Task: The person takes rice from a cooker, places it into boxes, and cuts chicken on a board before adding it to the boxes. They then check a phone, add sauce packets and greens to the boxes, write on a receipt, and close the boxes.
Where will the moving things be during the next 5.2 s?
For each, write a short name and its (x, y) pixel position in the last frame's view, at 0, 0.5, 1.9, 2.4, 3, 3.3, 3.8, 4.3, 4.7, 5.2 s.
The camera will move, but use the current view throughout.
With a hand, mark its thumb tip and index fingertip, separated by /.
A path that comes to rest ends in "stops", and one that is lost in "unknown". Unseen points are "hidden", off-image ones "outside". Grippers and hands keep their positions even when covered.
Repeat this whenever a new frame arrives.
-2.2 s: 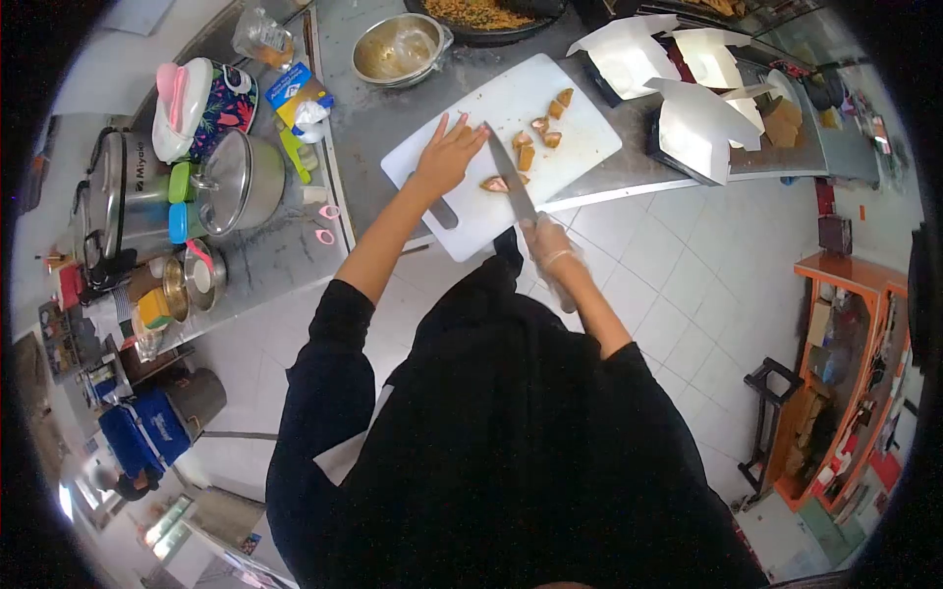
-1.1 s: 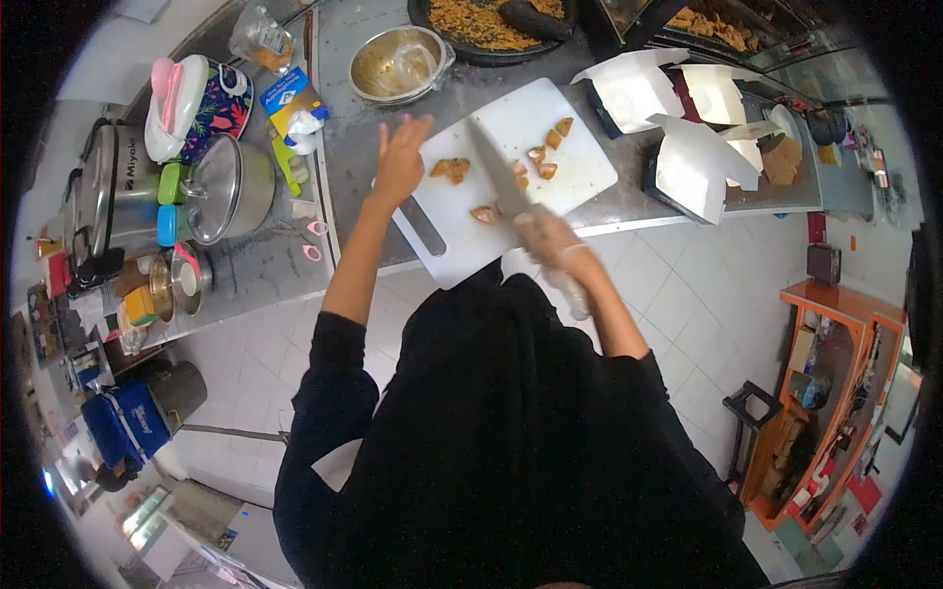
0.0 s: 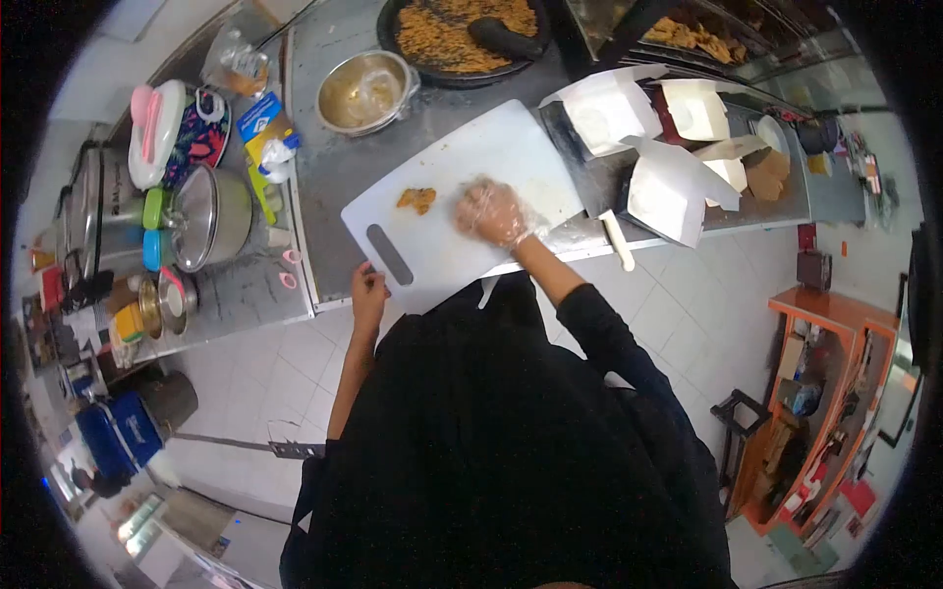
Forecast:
large knife with white handle: (597, 199) (597, 199) (597, 199) (597, 199) (597, 199) (597, 199) (597, 199) (597, 199) (597, 199) (569, 204)
handful of chopped chicken pieces: (480, 211) (634, 154) hidden hidden hidden hidden hidden hidden hidden hidden
small clump of chicken pieces: (417, 199) (417, 199) (459, 174) (792, 166) hidden hidden hidden hidden hidden hidden
breaded chicken cutlet: hidden hidden hidden hidden hidden hidden hidden (708, 54) (483, 189) (483, 189)
left hand: (381, 274)/(371, 262) (375, 273)/(363, 266) (385, 271)/(371, 266) (378, 264)/(362, 259) (376, 263)/(359, 256) (379, 263)/(362, 255) (380, 262)/(363, 253) (380, 260)/(364, 254) (383, 257)/(365, 253) (397, 176)/(389, 161)
right hand: (460, 220)/(464, 205) (665, 126)/(656, 133) (446, 175)/(445, 176) (812, 153)/(812, 155) unknown

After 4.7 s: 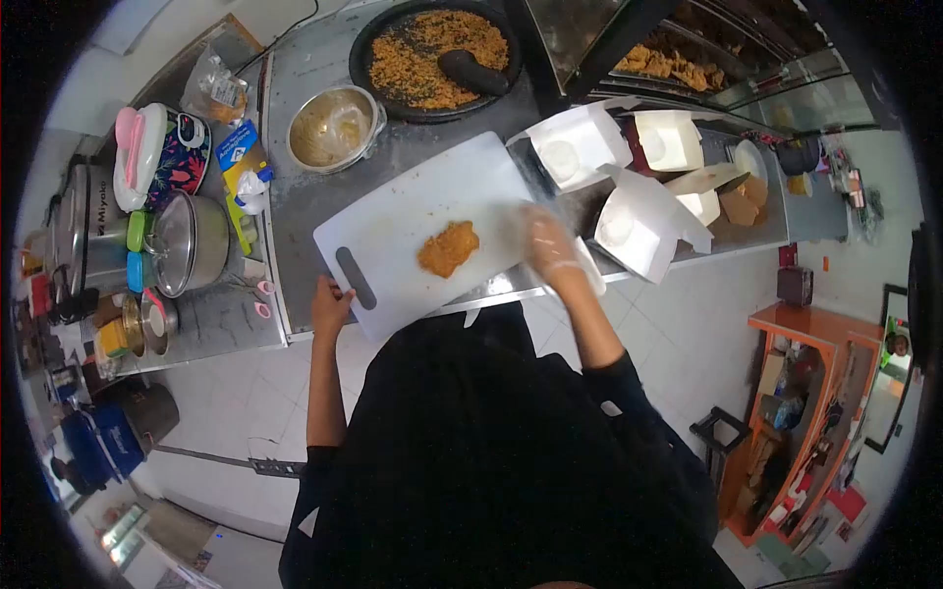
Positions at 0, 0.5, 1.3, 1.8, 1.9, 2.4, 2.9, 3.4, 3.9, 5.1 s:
large knife with white handle: (557, 221) (532, 243) (456, 277) (467, 256) (459, 254) (462, 239) (472, 231) (546, 216) (546, 216) hidden
breaded chicken cutlet: (448, 247) (448, 247) (448, 247) (448, 247) (448, 247) (448, 247) (448, 247) (450, 224) (453, 211) (651, 237)
left hand: (352, 291)/(335, 287) (360, 219)/(352, 204) (406, 242)/(426, 212) (424, 225)/(449, 190) (417, 221)/(444, 184) (416, 210)/(452, 175) (427, 196)/(471, 165) (379, 215)/(377, 166) (370, 250)/(363, 209) (680, 274)/(674, 271)
right hand: (524, 238)/(521, 224) (538, 304)/(549, 278) (469, 301)/(487, 303) (472, 279)/(492, 285) (465, 275)/(481, 279) (473, 262)/(483, 266) (483, 252)/(492, 257) (456, 213)/(481, 202) (431, 211)/(441, 205) (781, 304)/(775, 295)

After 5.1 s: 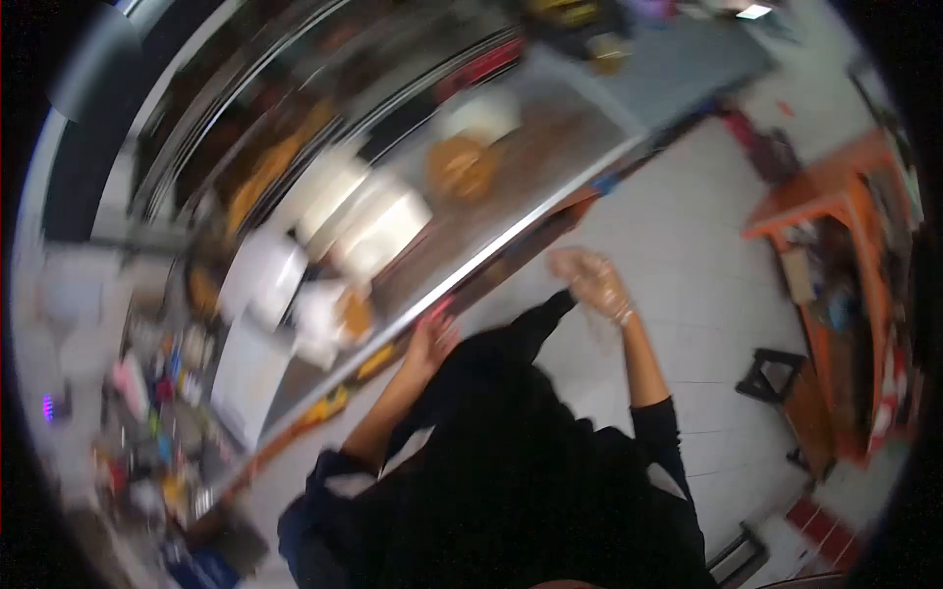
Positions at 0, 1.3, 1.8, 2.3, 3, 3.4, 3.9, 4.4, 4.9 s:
left hand: (431, 315)/(440, 310) (874, 252)/(875, 247) (889, 279)/(890, 279) unknown
right hand: (562, 270)/(553, 260) (888, 262)/(885, 252) (904, 290)/(901, 278) (909, 266)/(906, 254) (907, 279)/(905, 268) (906, 277)/(903, 264) (906, 282)/(904, 270) (904, 276)/(902, 267) (905, 269)/(903, 258)

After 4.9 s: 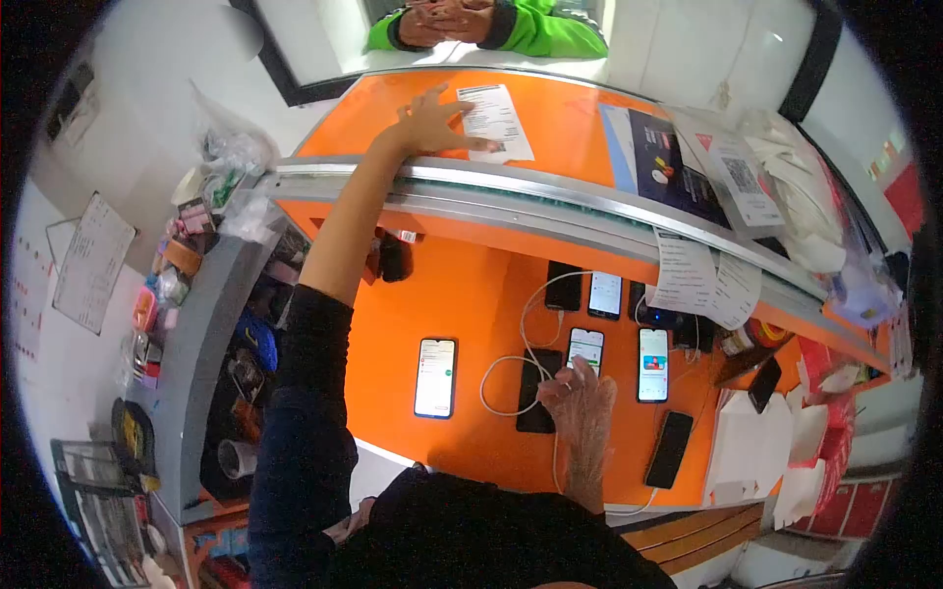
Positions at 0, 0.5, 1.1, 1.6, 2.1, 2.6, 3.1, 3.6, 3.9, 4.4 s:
paper receipt: (494, 122) (464, 125) hidden hidden hidden hidden hidden hidden hidden hidden
left hand: (486, 153)/(469, 111) (413, 169)/(408, 134) (222, 570)/(206, 567) (232, 583)/(229, 581) outside outside outside unknown
right hand: (608, 382)/(578, 361) (550, 395)/(507, 375) (164, 512)/(152, 517) (147, 540)/(153, 533) unknown

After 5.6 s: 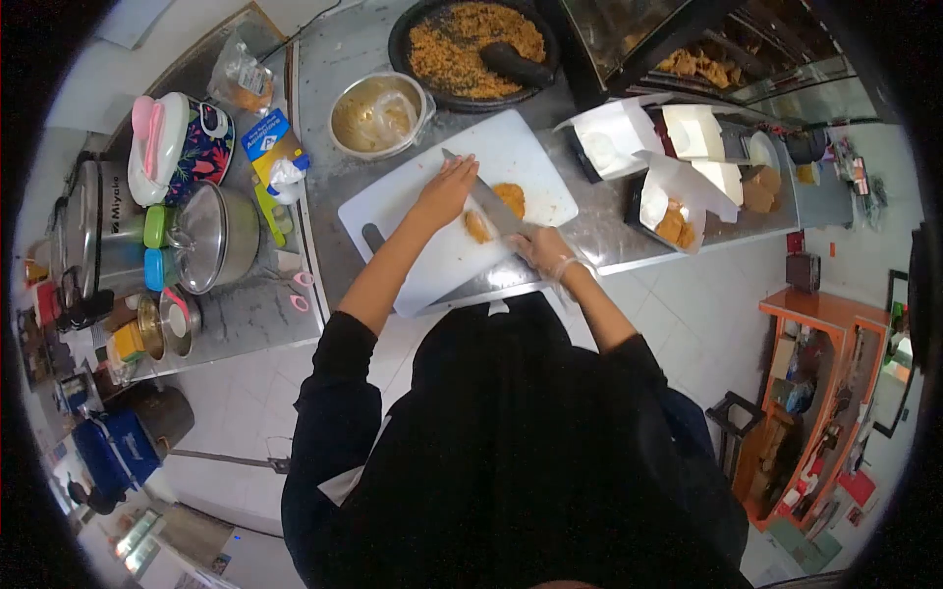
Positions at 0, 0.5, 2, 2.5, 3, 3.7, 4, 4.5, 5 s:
large knife with white handle: (500, 215) (512, 210) (552, 194) stops
breaded chicken cutlet: (495, 211) (495, 211) (468, 210) (631, 160) (642, 147) (668, 147) (678, 147) stops
sliding glass door: (817, 88) (817, 88) (817, 88) (817, 88) (817, 88) (810, 97) (795, 82) (743, 51) (750, 53)
left hand: (458, 184)/(475, 161) (469, 173)/(491, 149) (375, 265)/(367, 219) (521, 223)/(536, 191) (684, 216)/(690, 200) (806, 106)/(813, 99) (783, 93)/(799, 87) (734, 76)/(745, 54) (760, 71)/(764, 51)
right hand: (513, 235)/(526, 239) (523, 230)/(534, 233) (446, 226)/(459, 197) (614, 167)/(617, 154) (644, 161)/(644, 150) (814, 210)/(806, 200) (827, 173)/(820, 166) (849, 134)/(850, 131) (851, 128)/(850, 125)

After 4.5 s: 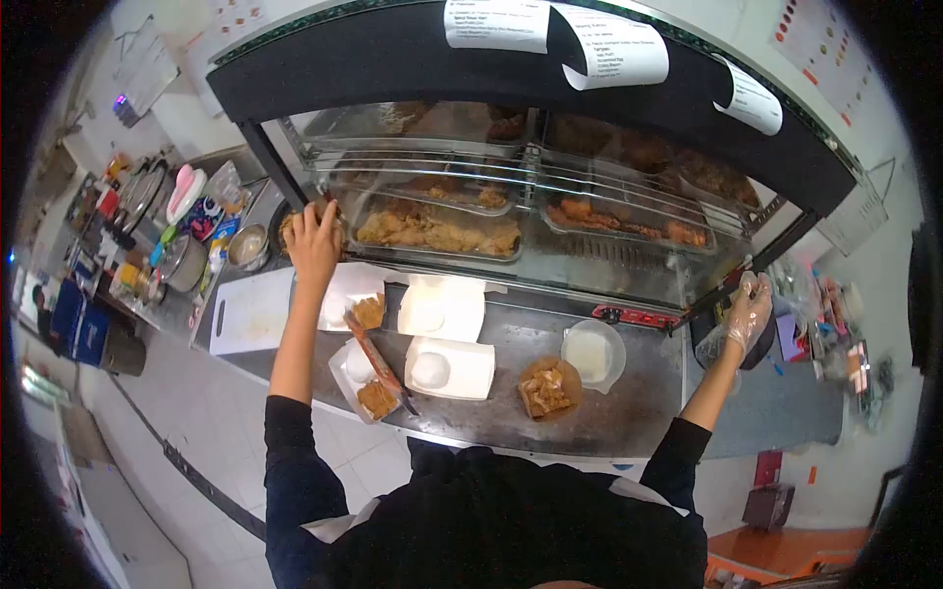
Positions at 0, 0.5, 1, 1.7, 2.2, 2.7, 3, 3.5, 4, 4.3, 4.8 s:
sliding glass door: (420, 199) (418, 197) (436, 209) stops
sliding glass door: (634, 221) (634, 229) (541, 208) (455, 195) (454, 223) stops
red fried chicken piece: hidden hidden hidden hidden hidden hidden hidden hidden (640, 200) (631, 221) (514, 328)
left hand: (332, 228)/(331, 202) (330, 213)/(320, 191) (507, 317)/(503, 283) (560, 371)/(561, 334) (548, 401)/(556, 367) (520, 410)/(520, 382) (506, 413)/(502, 385) (487, 413)/(481, 387) (474, 418)/(467, 395) (469, 412)/(464, 391) (452, 414)/(445, 397)
right hand: (748, 283)/(759, 278) (740, 265)/(744, 263) (650, 251)/(648, 245) (559, 261)/(554, 235) (632, 220)/(633, 215) (624, 200)/(627, 195) (615, 194)/(618, 185) (583, 176)/(588, 163) (640, 176)/(643, 170) (652, 241)/(648, 225) (522, 327)/(518, 311)

